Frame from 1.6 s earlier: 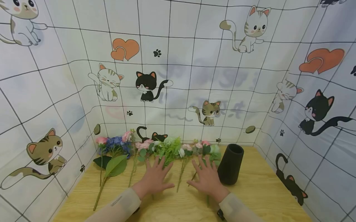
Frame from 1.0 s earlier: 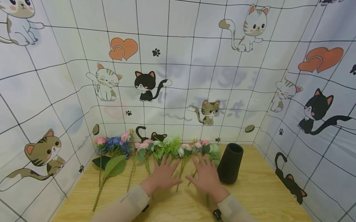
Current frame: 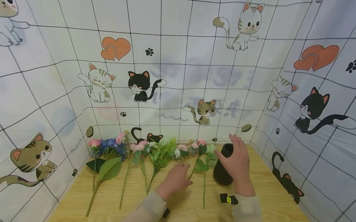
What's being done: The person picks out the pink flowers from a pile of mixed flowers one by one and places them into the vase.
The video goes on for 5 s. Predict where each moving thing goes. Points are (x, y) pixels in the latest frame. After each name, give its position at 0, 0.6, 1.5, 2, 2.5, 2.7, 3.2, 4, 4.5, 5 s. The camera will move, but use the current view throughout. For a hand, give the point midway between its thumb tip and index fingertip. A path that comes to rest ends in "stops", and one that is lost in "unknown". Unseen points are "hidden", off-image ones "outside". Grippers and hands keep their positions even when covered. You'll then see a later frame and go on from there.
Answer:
pink rose with stem: (198, 157) (198, 157) (198, 157) (198, 156) (197, 156) (198, 156) (198, 155) (200, 143) (196, 133) (195, 128)
left hand: (194, 174) (197, 177) (190, 180) (190, 181) (189, 182) (189, 182) (187, 181) (192, 173) (190, 166) (189, 164)
right hand: (226, 144) (235, 145) (229, 154) (229, 154) (228, 154) (228, 154) (228, 155) (231, 149) (237, 142) (227, 141)

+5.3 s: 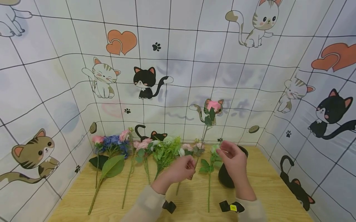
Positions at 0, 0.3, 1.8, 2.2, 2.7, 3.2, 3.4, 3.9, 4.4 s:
pink rose with stem: (206, 130) (209, 132) (219, 139) (226, 137) (241, 134) (250, 135) (255, 135) (267, 136) (273, 135)
left hand: (198, 170) (200, 172) (204, 174) (205, 175) (207, 177) (212, 168) (217, 166) (225, 164) (230, 166)
right hand: (222, 146) (216, 148) (214, 150) (221, 148) (234, 145) (241, 144) (244, 144) (252, 143) (256, 142)

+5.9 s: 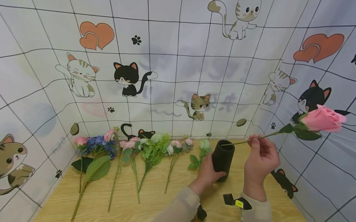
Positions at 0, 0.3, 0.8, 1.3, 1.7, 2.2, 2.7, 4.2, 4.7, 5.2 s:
pink rose with stem: (277, 133) (275, 132) (262, 131) (249, 128) (243, 128) (237, 133) (228, 143) (238, 143) stops
right hand: (258, 137) (258, 137) (251, 136) (242, 136) (238, 138) (236, 139) (237, 140) (243, 143) (242, 145) (236, 144)

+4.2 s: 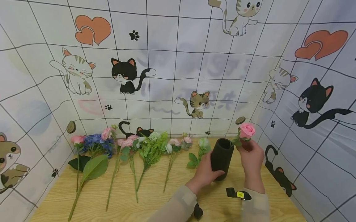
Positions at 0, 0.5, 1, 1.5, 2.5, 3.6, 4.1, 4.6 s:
right hand: (242, 142) (242, 144) (235, 142) (228, 145) (223, 145) stops

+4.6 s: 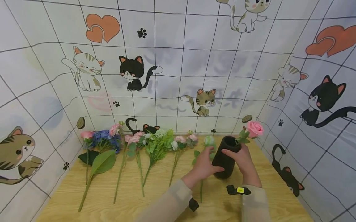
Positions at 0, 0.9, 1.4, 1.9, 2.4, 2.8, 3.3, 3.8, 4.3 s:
left hand: (221, 157) (203, 155) (193, 158) (185, 160) (173, 160) (164, 157) (153, 156) (142, 157) (135, 161)

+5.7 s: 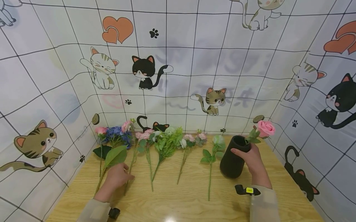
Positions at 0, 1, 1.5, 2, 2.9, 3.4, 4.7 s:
pale pink multi-bloom flower stem: (135, 148) (135, 148) (134, 149) (133, 146) (131, 137) (137, 134) (177, 126)
left hand: (134, 173) (126, 179) (125, 180) (124, 180) (130, 172) (136, 168) (173, 158)
right hand: (238, 143) (239, 143) (238, 143) (238, 143) (240, 142) (248, 143) (294, 141)

